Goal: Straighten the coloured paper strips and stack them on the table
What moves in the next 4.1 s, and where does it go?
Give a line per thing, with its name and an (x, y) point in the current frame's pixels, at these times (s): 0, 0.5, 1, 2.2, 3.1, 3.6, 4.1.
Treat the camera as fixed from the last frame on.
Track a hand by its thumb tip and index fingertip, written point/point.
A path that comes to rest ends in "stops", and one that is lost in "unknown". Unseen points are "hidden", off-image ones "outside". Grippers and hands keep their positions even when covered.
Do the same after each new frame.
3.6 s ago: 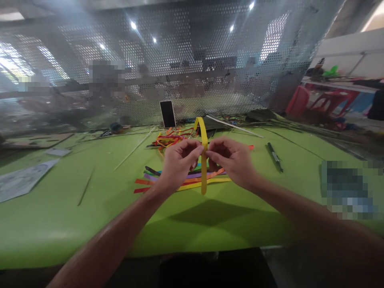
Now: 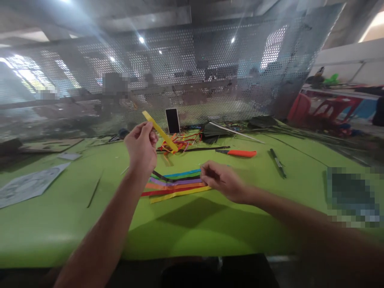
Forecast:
yellow paper strip: (151, 120) (152, 120) (160, 121) (154, 116) (157, 117) stops
left hand: (153, 120)/(150, 127) (155, 121)/(154, 126) (166, 127)/(164, 130) (166, 123)/(163, 128) (168, 125)/(164, 129) stops
right hand: (201, 178)/(205, 180) (208, 173)/(212, 176) (215, 173)/(222, 172) (207, 192)/(202, 197) (212, 183)/(212, 181) (213, 184)/(215, 181) (211, 186)/(207, 175)

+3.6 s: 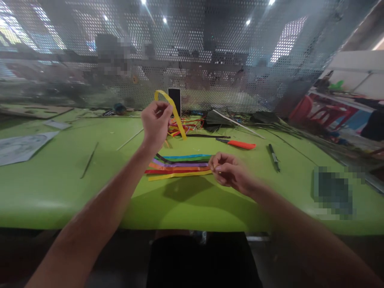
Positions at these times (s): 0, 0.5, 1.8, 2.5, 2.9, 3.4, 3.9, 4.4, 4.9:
right hand: (215, 169)/(217, 167) (213, 171)/(210, 160) (213, 161)/(216, 164) (214, 159)/(223, 174) (212, 164)/(211, 172) (219, 155)/(222, 176) (214, 159)/(215, 162) (217, 160)/(223, 160) (217, 155)/(219, 159)

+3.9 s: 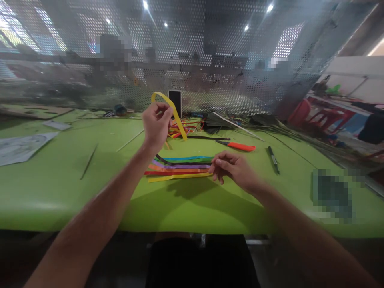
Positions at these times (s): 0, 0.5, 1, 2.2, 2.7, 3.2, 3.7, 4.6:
yellow paper strip: (161, 94) (162, 95) (162, 95) (163, 91) (172, 106) (179, 119) (186, 129) (188, 130)
left hand: (174, 105)/(169, 111) (174, 106)/(169, 111) (172, 108)/(169, 111) (177, 117)/(177, 119) (180, 139)/(183, 138) (177, 141)/(180, 142) (183, 132)/(185, 131) (176, 124)/(174, 125)
right hand: (215, 161)/(215, 164) (217, 162)/(223, 163) (217, 157)/(219, 162) unknown

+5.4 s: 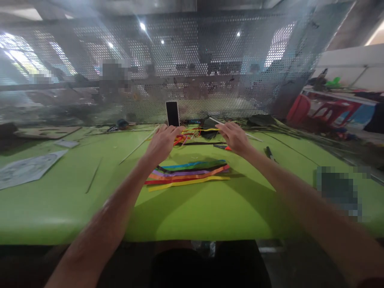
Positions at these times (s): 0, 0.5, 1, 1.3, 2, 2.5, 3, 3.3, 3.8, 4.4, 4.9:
yellow paper strip: (191, 130) (192, 137) (189, 138) (188, 140) (189, 141) stops
left hand: (174, 135)/(184, 130) (184, 140)/(185, 144) (179, 144)/(188, 144) (180, 142)/(185, 144) (183, 145)/(181, 144) (181, 144)/(180, 146) (183, 144)/(179, 148) (183, 145)/(178, 149) stops
right hand: (220, 131)/(216, 126) (216, 134)/(224, 140) (221, 135)/(215, 135) (220, 137)/(217, 140) (217, 140)/(218, 144) (213, 144)/(221, 146) (213, 142)/(219, 146) (214, 142)/(211, 140) unknown

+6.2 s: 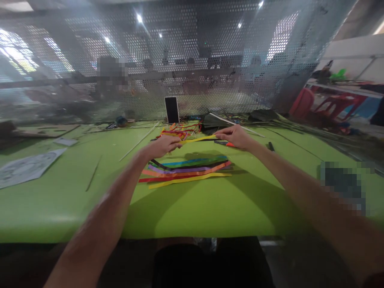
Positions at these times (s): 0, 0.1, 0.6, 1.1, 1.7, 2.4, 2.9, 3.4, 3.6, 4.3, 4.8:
yellow paper strip: (190, 141) (190, 141) (189, 140) (189, 141) (189, 141) (189, 141) (186, 140) (195, 141) (197, 141) stops
left hand: (182, 144)/(178, 149) (182, 144)/(178, 149) (181, 145)/(178, 150) (182, 145)/(178, 150) (182, 146)/(177, 150) (183, 145)/(178, 149) (188, 144)/(190, 133) (200, 143)/(196, 142) (199, 143)/(198, 142) stops
right hand: (215, 136)/(214, 136) (215, 136)/(214, 135) (215, 135)/(213, 133) (215, 134)/(214, 133) (216, 133)/(214, 134) (214, 136)/(214, 135) (206, 140)/(205, 136) (201, 143)/(199, 139) stops

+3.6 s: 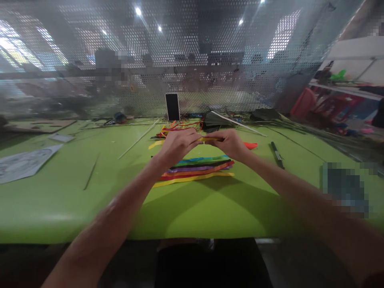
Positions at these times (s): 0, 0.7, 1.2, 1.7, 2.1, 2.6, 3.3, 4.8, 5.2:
yellow paper strip: (200, 140) (201, 139) (201, 138) (204, 140) (204, 139) (163, 150) (164, 149) (162, 147) (162, 146)

